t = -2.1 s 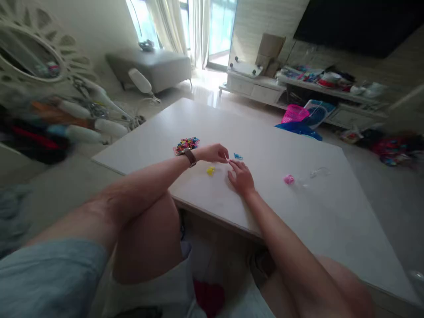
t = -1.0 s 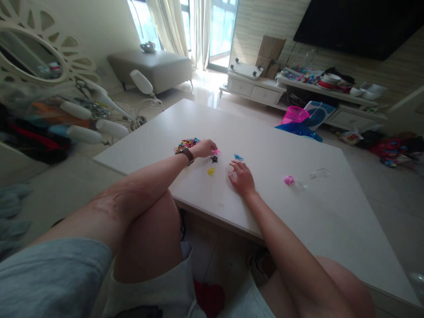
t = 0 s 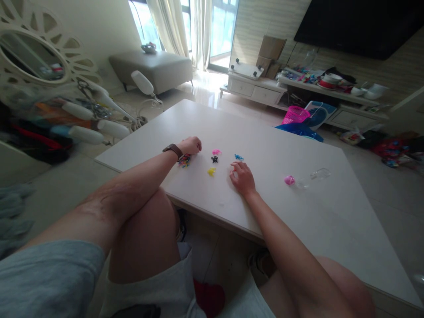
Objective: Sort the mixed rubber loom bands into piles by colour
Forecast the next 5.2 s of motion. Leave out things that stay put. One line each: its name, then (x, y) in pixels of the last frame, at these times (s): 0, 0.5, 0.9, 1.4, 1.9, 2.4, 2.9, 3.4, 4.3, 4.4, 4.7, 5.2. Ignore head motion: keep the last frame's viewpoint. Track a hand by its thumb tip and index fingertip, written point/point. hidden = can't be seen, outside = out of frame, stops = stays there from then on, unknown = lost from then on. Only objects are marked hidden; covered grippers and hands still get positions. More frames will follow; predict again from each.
red loom band: hidden (221, 154) (228, 160) (228, 161) (236, 167) hidden hidden hidden hidden hidden hidden hidden
blue loom band: hidden hidden hidden hidden hidden hidden hidden hidden (214, 157) (216, 158) (222, 161) (224, 163)
left hand: (196, 153)/(201, 152) (221, 156)/(222, 154) (229, 162)/(230, 159) (228, 163)/(230, 160) (215, 150)/(216, 148) (197, 154)/(198, 150) (196, 155)/(196, 150) (202, 154)/(202, 152) (212, 159)/(213, 158) (214, 160)/(215, 159) (219, 162)/(222, 162) (223, 164)/(223, 164)

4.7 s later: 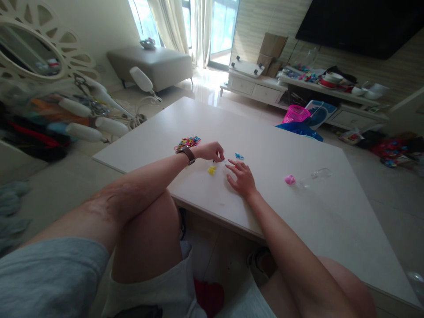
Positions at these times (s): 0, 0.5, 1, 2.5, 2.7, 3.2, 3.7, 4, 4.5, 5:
blue loom band: (223, 160) (225, 162) (225, 163) (229, 160) (229, 160) (229, 162) (244, 158) hidden hidden hidden
left hand: (220, 161)/(223, 161) (224, 163)/(224, 163) (225, 164)/(224, 163) (230, 163)/(231, 161) (229, 162)/(229, 161) (228, 161)/(228, 161) (228, 160)/(229, 159) stops
right hand: (228, 175)/(225, 166) (227, 176)/(224, 164) (227, 176)/(224, 164) (229, 174)/(227, 163) (229, 174)/(227, 163) (230, 173)/(228, 164) (241, 165)/(242, 159) (240, 166)/(237, 163) (230, 172)/(227, 162) (240, 166)/(241, 160)

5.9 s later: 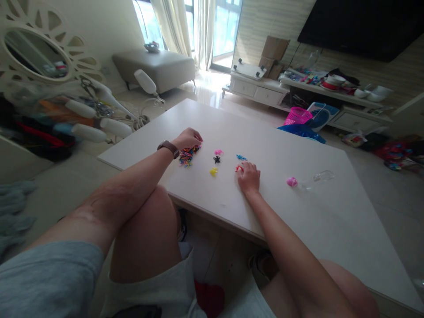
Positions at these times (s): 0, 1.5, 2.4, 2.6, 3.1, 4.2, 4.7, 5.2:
left hand: (203, 146)/(202, 144) (191, 153)/(191, 151) (191, 152)/(194, 151) (191, 152)/(194, 149) (195, 157)/(198, 154) stops

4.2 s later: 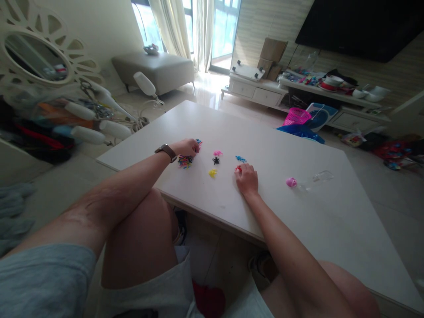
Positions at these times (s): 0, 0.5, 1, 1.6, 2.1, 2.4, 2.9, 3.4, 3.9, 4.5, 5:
red loom band: hidden hidden hidden hidden (221, 159) (226, 165) (227, 165) (228, 166) (242, 168) (240, 169) hidden
left hand: (193, 156)/(198, 155) (194, 156)/(198, 153) (195, 156)/(196, 152) (201, 157)/(202, 154) (222, 161)/(221, 159) (228, 164)/(227, 163) (228, 164)/(229, 162) stops
right hand: (239, 170)/(237, 169) (239, 170)/(238, 169) (239, 170)/(237, 169) (239, 170)/(237, 169) (232, 174)/(231, 170) (230, 175)/(228, 169) (229, 176)/(225, 167) (230, 175)/(225, 167) (244, 168)/(240, 170) (240, 168)/(238, 171) (229, 177)/(226, 167)

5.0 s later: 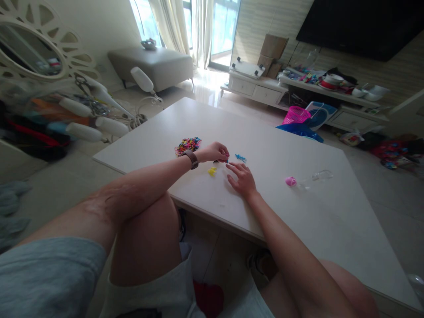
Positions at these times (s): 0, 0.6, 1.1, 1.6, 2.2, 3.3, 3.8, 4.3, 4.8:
left hand: (231, 161)/(229, 158) (232, 160)/(227, 157) (230, 162)/(228, 159) (230, 166)/(229, 161) (230, 166)/(230, 161) (216, 150)/(215, 147) (212, 145)/(208, 143) (198, 153)/(198, 150) (190, 158)/(194, 156)
right hand: (228, 175)/(226, 166) (237, 168)/(236, 161) (238, 168)/(237, 161) (230, 175)/(225, 163) (229, 175)/(226, 164) (231, 173)/(228, 164) stops

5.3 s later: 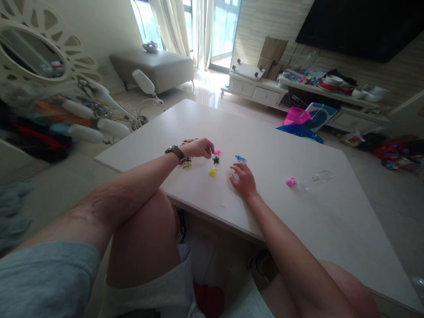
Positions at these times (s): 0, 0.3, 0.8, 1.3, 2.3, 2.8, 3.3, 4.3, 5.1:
blue loom band: (213, 155) (224, 159) (228, 160) (230, 160) (242, 160) hidden hidden hidden hidden
left hand: (209, 159)/(213, 156) (219, 163)/(225, 161) (223, 163)/(229, 161) (217, 158)/(222, 155) (216, 154)/(217, 152) (215, 152)/(216, 150) (209, 146)/(209, 145) unknown
right hand: (231, 173)/(229, 168) (230, 175)/(227, 167) (228, 176)/(225, 165) (231, 173)/(229, 162) (240, 168)/(240, 162) (240, 168)/(240, 163) (240, 168)/(240, 163) (240, 168)/(240, 166) (240, 168)/(239, 167)

